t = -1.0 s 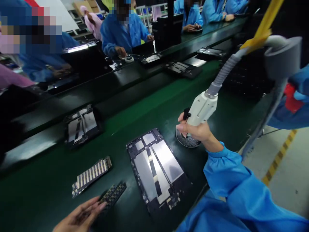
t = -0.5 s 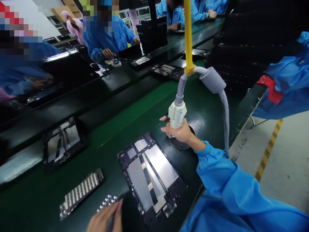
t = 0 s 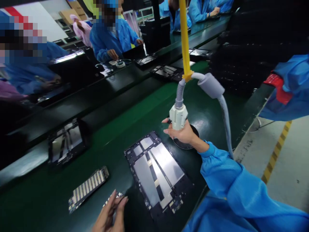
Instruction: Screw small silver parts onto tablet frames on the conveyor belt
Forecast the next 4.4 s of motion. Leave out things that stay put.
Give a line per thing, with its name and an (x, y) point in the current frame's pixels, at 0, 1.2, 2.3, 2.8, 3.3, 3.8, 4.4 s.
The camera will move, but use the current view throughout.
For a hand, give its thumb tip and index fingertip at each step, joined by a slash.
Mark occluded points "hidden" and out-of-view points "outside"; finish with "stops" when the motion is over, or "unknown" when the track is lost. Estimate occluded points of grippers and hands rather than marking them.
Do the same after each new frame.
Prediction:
white hanging electric screwdriver: (178, 117) (121, 155) (191, 114) (186, 113) (181, 116) (129, 142) (124, 147)
narrow strip of small silver parts: hidden hidden (115, 206) (118, 201) (120, 197) (111, 211) (116, 197)
right hand: (165, 130)/(165, 123) (102, 186)/(101, 171) (158, 135)/(162, 125) (169, 126)/(170, 120) (167, 128)/(168, 122) (115, 166)/(116, 157) (107, 172)/(109, 161)

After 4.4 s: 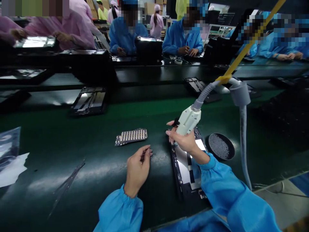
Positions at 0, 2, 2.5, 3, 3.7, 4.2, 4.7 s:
white hanging electric screwdriver: (188, 121) (183, 126) (186, 126) (186, 127) (182, 125) (245, 118) (227, 130)
narrow strip of small silver parts: (146, 155) (141, 163) stops
black tablet frame with silver panels: (189, 164) (189, 164) (189, 164) (189, 164) (189, 164) (192, 160) (158, 109)
left hand: (149, 151)/(150, 146) (182, 147)/(176, 128) (195, 132)/(191, 115) (193, 131)/(193, 112) (158, 137)/(156, 127) (202, 197)/(200, 179) (162, 120)/(159, 114)
right hand: (167, 131)/(169, 124) (164, 137)/(167, 135) (163, 141)/(164, 134) (165, 140)/(169, 138) (165, 138)/(166, 131) (208, 125)/(210, 116) (209, 134)/(204, 125)

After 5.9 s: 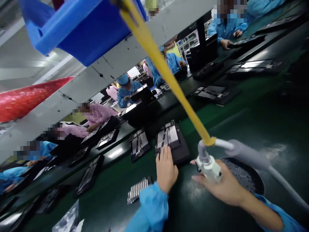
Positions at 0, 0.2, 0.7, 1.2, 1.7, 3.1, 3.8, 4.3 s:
white hanging electric screwdriver: (209, 168) (218, 159) (242, 148) (233, 152) (245, 158) (166, 168) (163, 174) (170, 169)
narrow strip of small silver parts: (149, 222) (149, 222) (149, 222) (149, 222) (153, 209) (137, 220) (137, 220) (146, 220)
black tablet frame with silver panels: (180, 169) (182, 178) (189, 190) (197, 194) (204, 198) stops
right hand: (193, 175)/(192, 165) (198, 170)/(196, 159) (212, 161)/(216, 153) (210, 162)/(214, 157) (209, 165)/(212, 154) (151, 187)/(153, 177) (150, 192)/(155, 185) (149, 197)/(157, 183)

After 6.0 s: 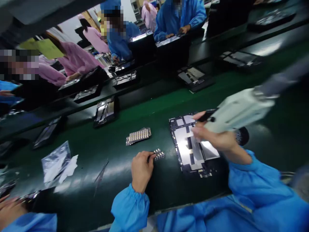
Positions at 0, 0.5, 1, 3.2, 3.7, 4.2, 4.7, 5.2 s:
white hanging electric screwdriver: (238, 111) (188, 113) (175, 110) (199, 133) (194, 138) (202, 131) (256, 107) (252, 108)
narrow strip of small silver parts: (156, 155) (152, 156) (149, 155) (141, 158) stops
black tablet frame with silver panels: (196, 145) (196, 145) (196, 145) (136, 104) (123, 103) stops
black tablet frame with silver panels: (194, 78) (194, 78) (194, 78) (194, 78) (180, 76) (175, 85) (186, 141) (191, 140)
left hand: (154, 155)/(154, 155) (162, 154)/(164, 148) (149, 152)/(150, 149) (131, 115)/(134, 108) (175, 103)/(178, 92) (164, 101)/(164, 94) (190, 176)/(189, 157) (219, 164)/(220, 148)
right hand: (192, 127)/(193, 118) (171, 126)/(173, 121) (158, 123)/(160, 118) (189, 157)/(180, 141) (187, 152)/(182, 139) (195, 145)/(192, 137) (229, 112)/(233, 110) (224, 115)/(225, 111)

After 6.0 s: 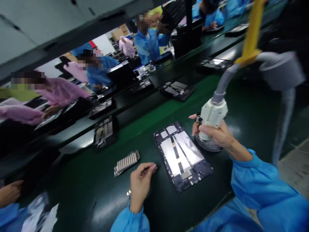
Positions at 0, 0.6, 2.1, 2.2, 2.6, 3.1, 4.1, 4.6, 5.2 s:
white hanging electric screwdriver: (212, 116) (152, 131) (157, 128) (162, 125) (191, 118) (218, 113) (209, 115) (174, 125) (172, 125)
narrow strip of small silver parts: (129, 194) (129, 194) (140, 177) (139, 178) (142, 179) (140, 180) (136, 184) stops
left hand: (155, 166)/(154, 167) (162, 150)/(160, 148) (139, 181)/(136, 176) (142, 181)/(138, 176) (141, 178)/(140, 177) unknown
right hand: (195, 128)/(190, 119) (135, 152)/(142, 139) (139, 151)/(141, 133) (145, 150)/(146, 130) unknown

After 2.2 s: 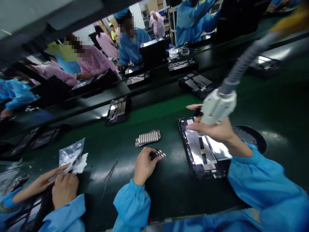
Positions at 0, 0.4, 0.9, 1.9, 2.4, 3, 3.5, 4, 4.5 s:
white hanging electric screwdriver: (217, 108) (250, 111) (283, 114) (265, 114) (222, 114) (219, 113) (199, 115) (194, 118) (194, 120)

